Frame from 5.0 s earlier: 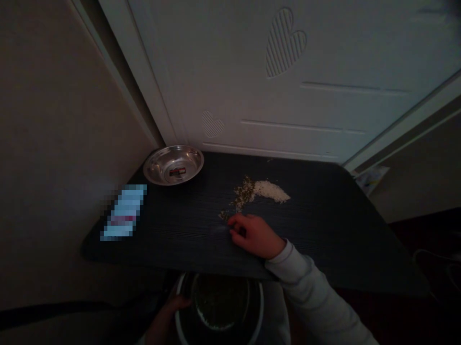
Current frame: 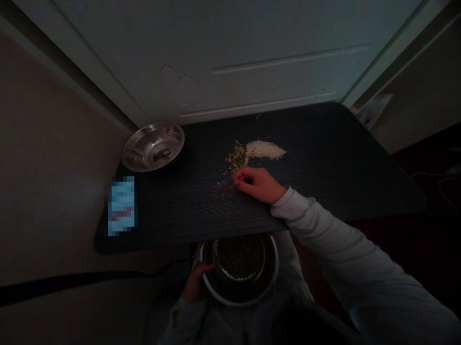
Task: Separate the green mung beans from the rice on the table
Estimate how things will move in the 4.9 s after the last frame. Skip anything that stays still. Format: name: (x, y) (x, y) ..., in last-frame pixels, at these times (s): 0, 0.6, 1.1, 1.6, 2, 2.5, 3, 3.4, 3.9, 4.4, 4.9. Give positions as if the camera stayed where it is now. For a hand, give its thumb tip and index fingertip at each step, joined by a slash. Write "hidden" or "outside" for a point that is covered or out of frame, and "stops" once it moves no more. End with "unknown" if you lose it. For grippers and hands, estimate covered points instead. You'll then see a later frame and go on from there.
translucent plastic scraper: (228, 186) (228, 189) (237, 184) (237, 183) (241, 178) (238, 179) (237, 181) stops
right hand: (236, 183)/(236, 184) (235, 185)/(235, 185) (247, 182)/(247, 184) (247, 182)/(248, 183) (249, 177)/(249, 178) (248, 177)/(248, 179) (246, 178)/(246, 179) (245, 182)/(245, 183) stops

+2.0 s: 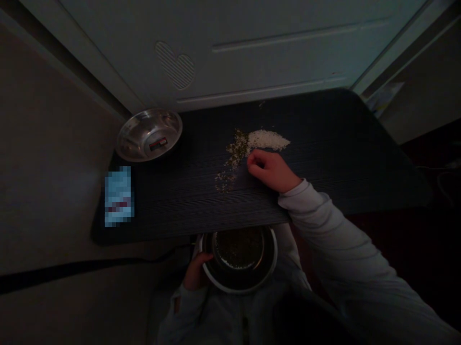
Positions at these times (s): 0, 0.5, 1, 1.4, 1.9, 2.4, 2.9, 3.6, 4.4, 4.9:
translucent plastic scraper: (241, 170) (239, 171) (237, 173) (236, 175) (236, 173) (237, 172) (234, 175) (232, 178) (230, 180) (226, 206)
right hand: (250, 168)/(250, 169) (249, 169)/(249, 171) (247, 170)/(247, 171) (246, 174)/(246, 174) (246, 174)/(246, 174) (246, 171)/(246, 172) (244, 173)/(243, 174) (241, 176)/(241, 178) (239, 179)/(239, 180) (234, 207)/(238, 206)

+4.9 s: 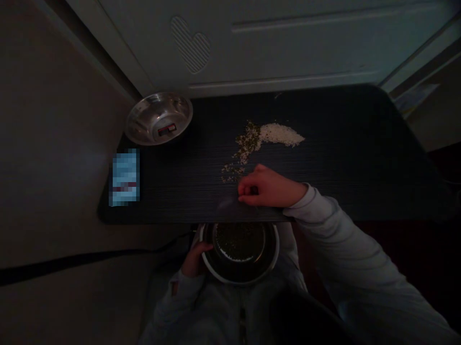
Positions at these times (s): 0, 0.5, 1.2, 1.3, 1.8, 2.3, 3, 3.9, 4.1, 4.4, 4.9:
translucent plastic scraper: (231, 198) (231, 201) (240, 176) (241, 172) (240, 176) (239, 179) (236, 182) (243, 177) (243, 177) (245, 173) (248, 170)
right hand: (239, 200)/(243, 199) (240, 207)/(245, 205) (248, 176)/(252, 176) (250, 172)/(252, 171) (248, 175)/(249, 175) (249, 179)/(247, 178) (247, 183)/(247, 182) (254, 176)/(255, 177) (254, 176)/(255, 177) (255, 173)/(256, 175) (256, 169)/(256, 171)

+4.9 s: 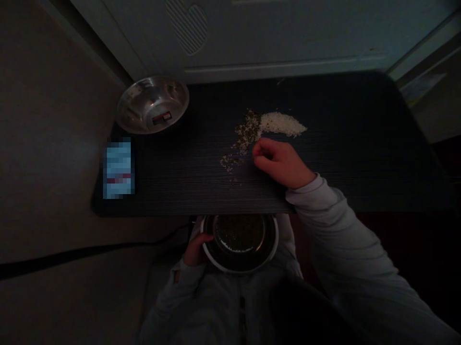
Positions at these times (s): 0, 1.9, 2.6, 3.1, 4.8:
translucent plastic scraper: (247, 161) (229, 197) (292, 171) (287, 175) (272, 168)
right hand: (256, 160)/(256, 162) (238, 199)/(239, 198) (307, 165)/(304, 171) (303, 166)/(301, 161) (279, 164)/(269, 160)

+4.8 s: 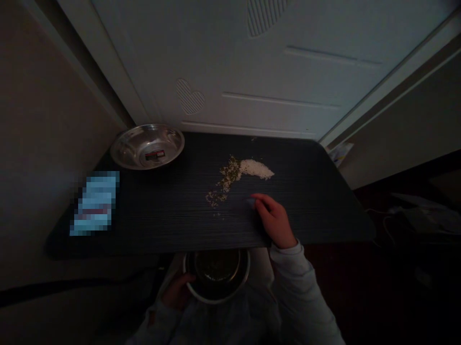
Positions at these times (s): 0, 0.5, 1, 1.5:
translucent plastic scraper: (251, 204) (238, 208) stops
right hand: (257, 201)/(248, 197) (253, 205)/(246, 199) (249, 207)/(242, 201) (246, 210)/(239, 204)

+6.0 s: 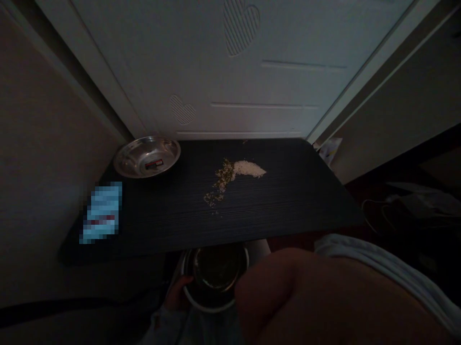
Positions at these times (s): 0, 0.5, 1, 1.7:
translucent plastic scraper: hidden hidden (220, 236) (218, 226)

